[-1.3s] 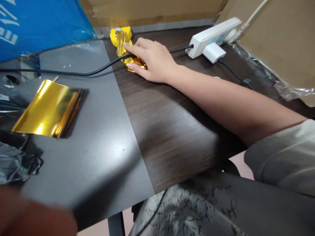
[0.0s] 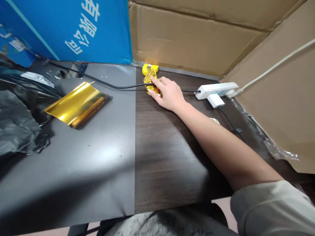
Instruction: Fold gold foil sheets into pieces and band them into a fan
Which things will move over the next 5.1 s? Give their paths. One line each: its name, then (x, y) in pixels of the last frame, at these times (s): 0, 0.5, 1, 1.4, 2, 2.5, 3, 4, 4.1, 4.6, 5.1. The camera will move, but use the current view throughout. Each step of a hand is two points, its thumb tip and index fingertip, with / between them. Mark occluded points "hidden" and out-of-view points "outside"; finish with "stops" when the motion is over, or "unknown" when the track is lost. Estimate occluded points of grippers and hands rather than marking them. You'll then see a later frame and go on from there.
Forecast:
bundle of folded gold foil strips: (152, 84) (151, 83) (150, 85) (152, 84) (152, 87) (152, 86) (139, 53) (155, 109) (152, 104) (150, 104) (148, 104)
right hand: (149, 91)/(150, 78) (149, 91)/(150, 79) (148, 91)/(149, 79) (148, 91)/(152, 83) (149, 96)/(152, 87) (151, 95)/(151, 82) (153, 82)/(158, 69) (149, 131)/(135, 92) (150, 115)/(138, 82) (212, 114)/(212, 116) (207, 139)/(218, 144)

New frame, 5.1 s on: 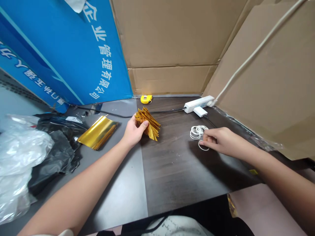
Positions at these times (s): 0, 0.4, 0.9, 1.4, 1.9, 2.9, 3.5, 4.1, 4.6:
bundle of folded gold foil strips: (148, 123) (159, 132) (159, 135) (153, 140) (152, 138) stops
left hand: (150, 119)/(146, 118) (151, 130)/(154, 129) (159, 141)/(159, 130) (159, 145)/(159, 124) (161, 148)/(157, 123) (155, 143)/(149, 122) (154, 144)/(146, 124) (154, 145)/(143, 126) (150, 144)/(143, 131)
right hand: (197, 142)/(208, 145) (155, 142)/(156, 114) (157, 138)/(154, 134) (157, 142)/(149, 129) (154, 141)/(147, 129) (154, 145)/(149, 124) stops

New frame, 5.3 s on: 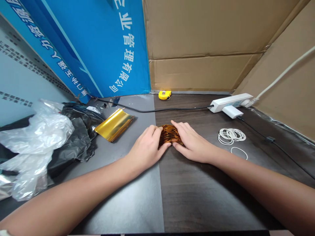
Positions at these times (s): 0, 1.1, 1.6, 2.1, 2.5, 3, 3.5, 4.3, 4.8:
left hand: (168, 143)/(164, 129) (170, 142)/(163, 122) (171, 141)/(163, 121) (170, 141)/(165, 122) (169, 141)/(165, 129) (169, 139)/(165, 125) (167, 141)/(164, 125) (165, 140)/(164, 133) (165, 138)/(167, 127)
right hand: (173, 142)/(168, 122) (174, 142)/(172, 118) (174, 142)/(175, 118) (175, 141)/(170, 127) (174, 140)/(169, 127) (171, 140)/(169, 121) (174, 137)/(173, 135) (174, 137)/(165, 121) (174, 138)/(166, 120)

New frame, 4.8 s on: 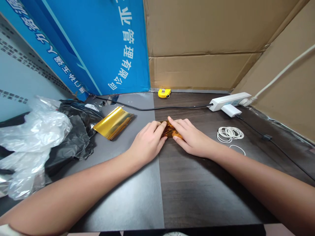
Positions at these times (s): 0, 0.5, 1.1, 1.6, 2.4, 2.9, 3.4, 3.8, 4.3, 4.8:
bundle of folded gold foil strips: (169, 130) (170, 130) (170, 130) (170, 132) (171, 132) (171, 132) (183, 132) (178, 138) stops
left hand: (165, 136)/(166, 125) (165, 136)/(167, 127) (165, 136)/(168, 127) (171, 139)/(166, 121) (170, 137)/(166, 129) (169, 136)/(165, 131) (173, 133)/(181, 135) (171, 142)/(185, 147) (172, 138)/(183, 147) (174, 137)/(182, 149)
right hand: (174, 136)/(166, 118) (173, 136)/(167, 121) (174, 135)/(168, 121) (173, 138)/(164, 121) (171, 138)/(169, 120) (172, 135)/(172, 134) (195, 155)/(179, 111) (163, 140)/(159, 126) (167, 131)/(170, 131) (172, 124)/(170, 125)

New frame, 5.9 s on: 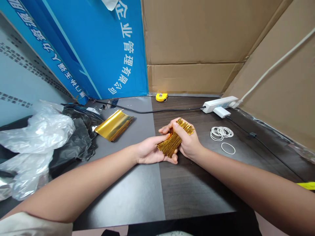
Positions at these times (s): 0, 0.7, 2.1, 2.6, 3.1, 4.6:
bundle of folded gold foil strips: (175, 138) (178, 134) (171, 136) (180, 129) stops
left hand: (172, 134)/(179, 146) (166, 126)/(169, 127) (154, 133)/(161, 125) (171, 139)/(168, 138) (169, 137)/(167, 137) (169, 135)/(164, 137)
right hand: (173, 122)/(171, 128) (178, 115)/(175, 120) (171, 116)/(169, 124) (182, 110)/(180, 117) stops

